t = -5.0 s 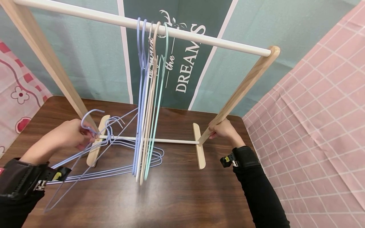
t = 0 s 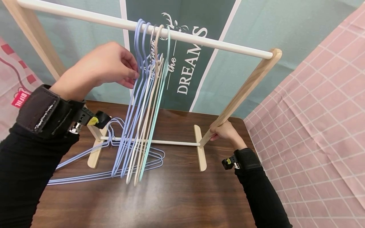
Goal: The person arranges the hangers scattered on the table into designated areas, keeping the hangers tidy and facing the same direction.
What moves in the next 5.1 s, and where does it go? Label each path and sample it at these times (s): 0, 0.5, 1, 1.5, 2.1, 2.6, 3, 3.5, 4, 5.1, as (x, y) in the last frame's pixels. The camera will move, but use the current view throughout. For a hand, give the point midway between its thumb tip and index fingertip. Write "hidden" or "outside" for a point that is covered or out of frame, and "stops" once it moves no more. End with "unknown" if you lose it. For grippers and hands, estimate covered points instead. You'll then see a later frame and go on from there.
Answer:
left hand: (140, 75) (137, 76) (131, 79) (120, 91) (114, 114) (113, 133) (110, 142) (106, 147) unknown

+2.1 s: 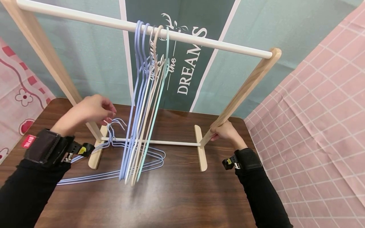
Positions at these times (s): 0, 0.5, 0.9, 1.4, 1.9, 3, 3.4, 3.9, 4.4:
left hand: (114, 115) (114, 134) (110, 143) (107, 147) unknown

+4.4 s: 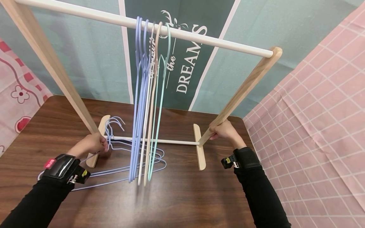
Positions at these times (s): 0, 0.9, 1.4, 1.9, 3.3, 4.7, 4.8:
light blue hanger: (106, 164) hidden hidden (102, 157) hidden (100, 127) (101, 125)

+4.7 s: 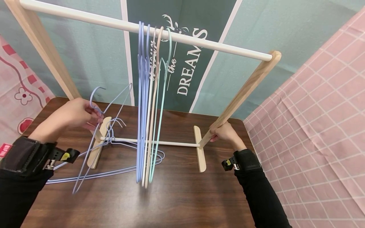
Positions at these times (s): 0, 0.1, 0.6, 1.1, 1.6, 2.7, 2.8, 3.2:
light blue hanger: (102, 128) (103, 125) (106, 117) (108, 106) (110, 94) (125, 78) (128, 78) (131, 80)
left hand: (101, 118) (102, 117) (104, 109) (106, 99) (107, 89) (129, 72) (131, 71) (136, 69)

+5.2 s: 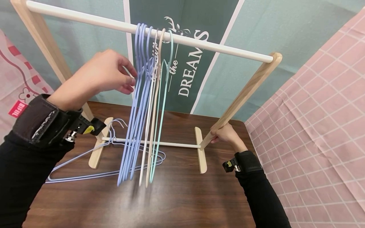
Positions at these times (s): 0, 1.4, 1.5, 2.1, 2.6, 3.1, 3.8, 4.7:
left hand: (137, 78) (119, 107) (119, 109) (116, 122) (114, 135) (108, 143) (108, 145) (109, 148)

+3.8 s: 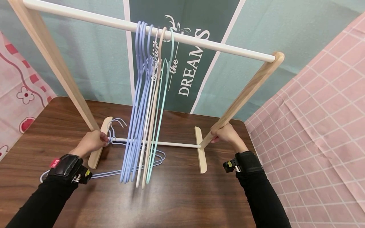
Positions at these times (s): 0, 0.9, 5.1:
light blue hanger: (105, 159) (104, 162) (100, 151)
left hand: (108, 145) (108, 148) (100, 138)

